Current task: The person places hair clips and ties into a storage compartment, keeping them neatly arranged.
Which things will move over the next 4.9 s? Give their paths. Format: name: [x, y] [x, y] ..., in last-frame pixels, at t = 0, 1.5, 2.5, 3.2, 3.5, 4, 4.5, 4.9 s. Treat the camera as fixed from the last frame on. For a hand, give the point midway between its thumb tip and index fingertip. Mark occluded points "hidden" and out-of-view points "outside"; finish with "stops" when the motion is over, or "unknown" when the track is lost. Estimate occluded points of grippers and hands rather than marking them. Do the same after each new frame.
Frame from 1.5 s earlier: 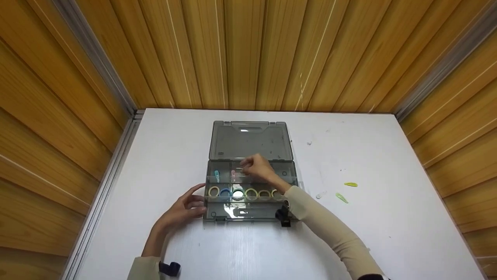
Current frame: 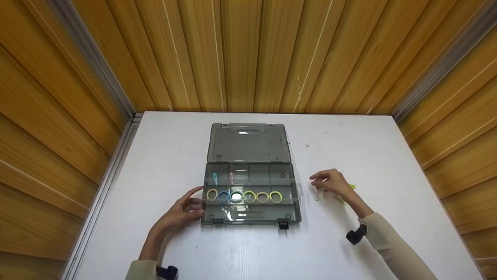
white hair clip: [317, 196] hidden [315, 187] [310, 178] [306, 173] [287, 160] [276, 162] [267, 165]
right hand: [315, 183] [323, 196] [324, 191] [315, 181] [311, 176] [292, 162] [280, 163] [271, 166]

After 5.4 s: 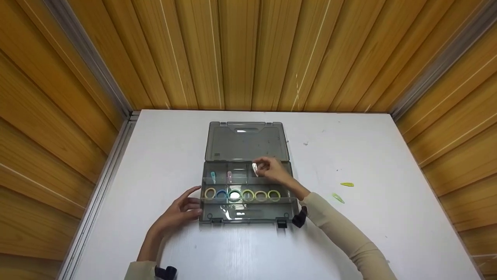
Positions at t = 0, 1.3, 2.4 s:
white hair clip: [255, 168] [246, 175] [245, 177]

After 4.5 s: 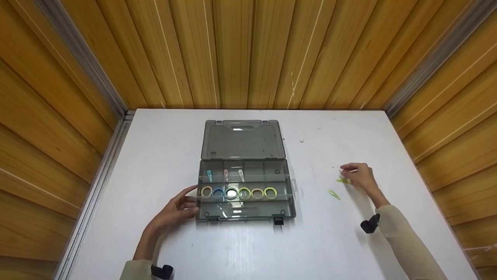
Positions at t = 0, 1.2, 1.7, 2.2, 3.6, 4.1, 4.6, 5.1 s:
yellow hair clip: [342, 180] [340, 176] [336, 174] [326, 170] [283, 162] [272, 163] [263, 166] [258, 169]
right hand: [346, 172] [344, 177] [341, 176] [330, 172] [287, 164] [277, 164] [267, 168] [262, 172]

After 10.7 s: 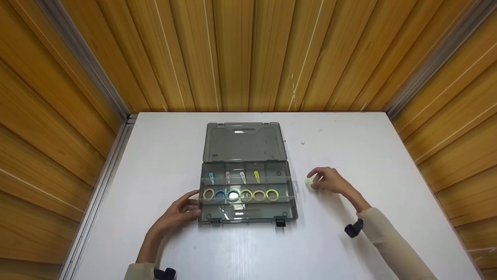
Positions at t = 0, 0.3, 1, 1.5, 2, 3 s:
light green hair clip: [309, 183] [302, 174] [284, 159] [274, 160] [274, 166] [272, 173]
right hand: [315, 184] [307, 176] [289, 160] [278, 162] [279, 168] [276, 175]

